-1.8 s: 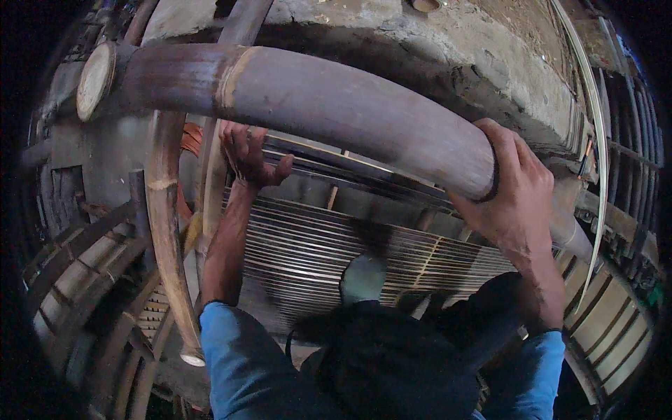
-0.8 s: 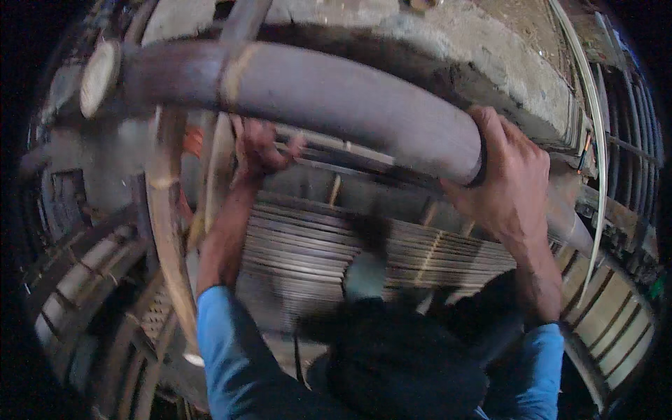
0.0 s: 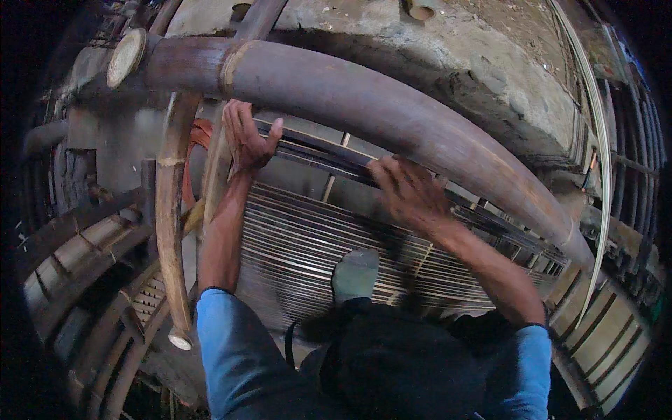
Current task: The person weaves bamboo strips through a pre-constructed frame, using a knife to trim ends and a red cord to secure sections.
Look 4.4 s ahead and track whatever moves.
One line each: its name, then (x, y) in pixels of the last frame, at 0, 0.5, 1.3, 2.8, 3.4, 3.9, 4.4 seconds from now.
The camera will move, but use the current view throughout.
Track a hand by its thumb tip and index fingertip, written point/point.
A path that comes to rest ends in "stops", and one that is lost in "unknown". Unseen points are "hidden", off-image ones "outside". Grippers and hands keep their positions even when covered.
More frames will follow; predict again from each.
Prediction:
woven bamboo seat slats: (341, 199) (338, 199) (345, 198) (364, 264) stops
left hand: (280, 123)/(254, 108) (292, 124)/(266, 104) (284, 130)/(262, 104) (190, 249)/(177, 237) (185, 251)/(177, 239) (189, 260)/(180, 248) (182, 250)/(170, 242)
right hand: (374, 204)/(371, 173) (357, 165)/(378, 150) (367, 205)/(380, 182) (413, 84)/(451, 97) (379, 57)/(418, 45) (394, 71)/(411, 66) (382, 80)/(434, 93)

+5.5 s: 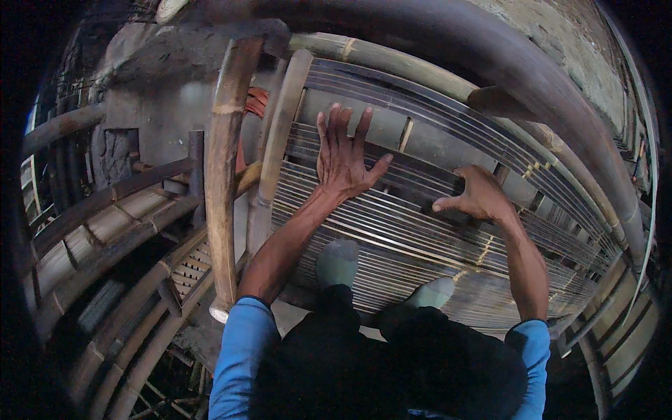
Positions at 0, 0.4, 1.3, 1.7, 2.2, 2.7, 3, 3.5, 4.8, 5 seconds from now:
woven bamboo seat slats: (420, 194) (422, 178) (416, 210) (419, 199) (446, 225) (473, 240) (431, 223) (428, 207) (443, 212) (443, 212)
left hand: (387, 159)/(367, 110) (383, 130)/(360, 82) (359, 195)/(337, 158) (384, 167)/(362, 118) (327, 181)/(316, 165) (324, 192)/(305, 169) (332, 202)/(317, 171) (351, 183)/(328, 150) (226, 311)/(221, 310) (243, 302)/(236, 301)
right hand: (435, 212)/(451, 178) (446, 193)/(460, 163) (402, 235)/(424, 213) (425, 212)/(444, 187) (402, 247)/(419, 228) (384, 260)/(409, 241) (388, 258)/(414, 244) (440, 246)/(452, 233) (395, 264)/(412, 245) (395, 263)/(415, 246)

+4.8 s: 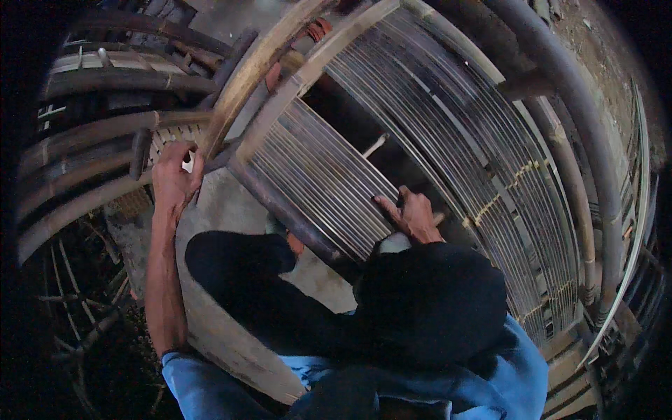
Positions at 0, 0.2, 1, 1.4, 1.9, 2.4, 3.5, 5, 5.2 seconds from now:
woven bamboo seat slats: (441, 178) (441, 178) (441, 178) (441, 178) (432, 197) (435, 190) (425, 210) stops
left hand: (201, 153)/(196, 149) (221, 156)/(215, 152) (261, 215)/(264, 186) (278, 197)/(276, 164) (337, 180)/(317, 120) (371, 157)/(355, 93) (327, 205)/(308, 144) (287, 208)/(270, 159) (318, 169)/(311, 123)
right hand: (380, 200)/(400, 196) (380, 200)/(402, 198) (391, 195)/(412, 184) (382, 194)/(406, 187) (373, 220)/(401, 207) (410, 207)/(432, 200) (369, 243)/(390, 234) (337, 260)/(366, 249) (340, 255)/(367, 249)

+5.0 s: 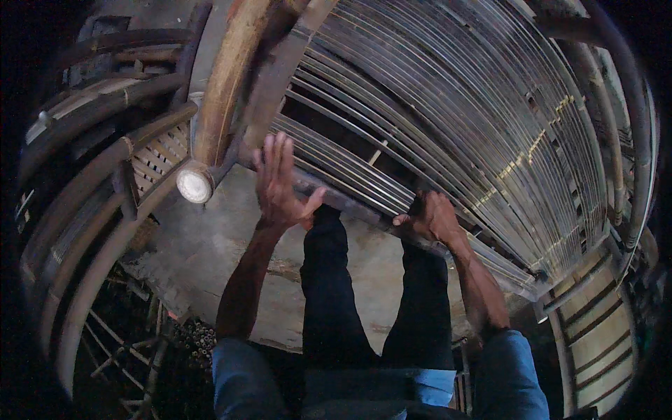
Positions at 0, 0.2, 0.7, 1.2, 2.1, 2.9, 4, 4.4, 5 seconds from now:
woven bamboo seat slats: (457, 147) (454, 144) (461, 139) (463, 143) (480, 140) (480, 140) (480, 140) (480, 140) (497, 135)
left hand: (327, 187)/(290, 137) (353, 132)/(333, 79) (306, 169)/(299, 148) (336, 170)/(324, 131) (394, 186)/(399, 179) (478, 247)/(470, 235) (517, 298)/(505, 288) (550, 249)/(551, 234) (567, 209)/(569, 195)
right hand: (394, 224)/(418, 202) (399, 219)/(422, 203) (388, 218)/(401, 210) (384, 225)/(401, 231) (477, 291)/(487, 287) (494, 295)/(490, 292) (487, 326)/(486, 323) (533, 295)/(532, 292) (591, 234)/(593, 234)

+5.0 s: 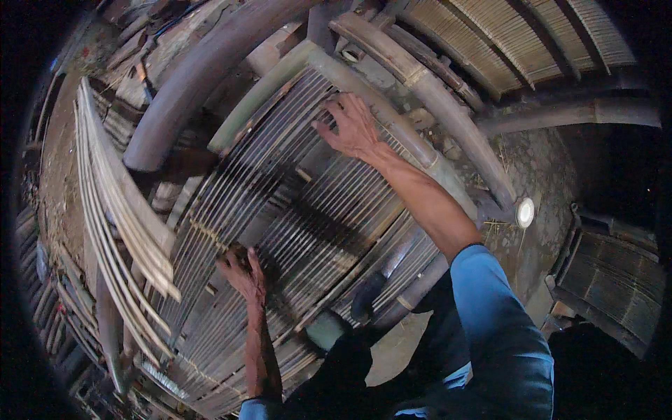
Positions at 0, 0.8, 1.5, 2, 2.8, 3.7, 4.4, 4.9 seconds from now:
woven bamboo seat slats: (268, 231) (277, 228) (272, 234) (267, 231) (276, 231) (283, 239) (279, 232) (290, 234)
left hand: (255, 249)/(237, 249) (258, 270)/(237, 262) (232, 282)/(214, 284) (236, 285)/(215, 275) (278, 296)/(260, 292) (282, 303)/(272, 296) (302, 298)/(290, 294) (312, 309)/(303, 301)
right hand: (316, 125)/(324, 107) (305, 136)/(310, 106) (302, 171)/(307, 132) (324, 156)/(328, 121) (335, 201)/(345, 165) (403, 239)/(418, 231) (353, 294)/(367, 297) (347, 311)/(354, 291)

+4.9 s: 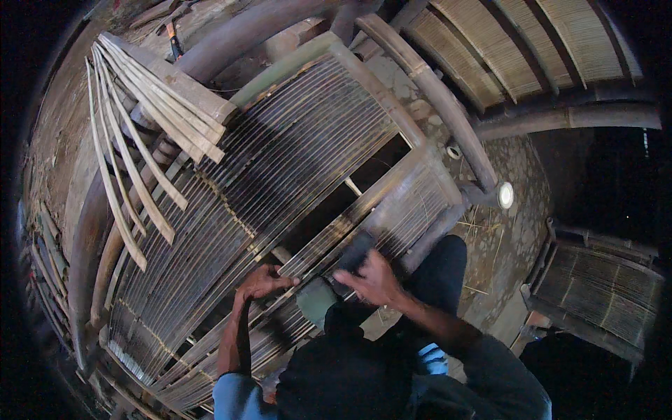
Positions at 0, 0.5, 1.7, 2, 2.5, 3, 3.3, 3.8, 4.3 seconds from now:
knife with dark handle: (364, 241) (253, 124) (267, 114) stops
woven bamboo seat slats: (268, 226) (266, 228) (292, 203) (293, 218) (281, 229) (286, 231) (283, 235) (283, 235) (286, 255)
left hand: (297, 282)/(286, 278) (279, 297)/(273, 293) (263, 282)/(245, 289) (246, 290)/(242, 282) (283, 288)/(261, 282) (293, 284)/(279, 282) (287, 302)/(273, 298) (265, 296)/(258, 298) (283, 314)/(267, 303)
right hand: (339, 275)/(344, 258) (260, 159)/(273, 150) (345, 146)/(363, 122) (356, 175)/(368, 158) (356, 204)/(369, 193) (361, 186)/(371, 186) (356, 216)/(364, 198) (350, 204)/(359, 174) (391, 215)/(398, 191)

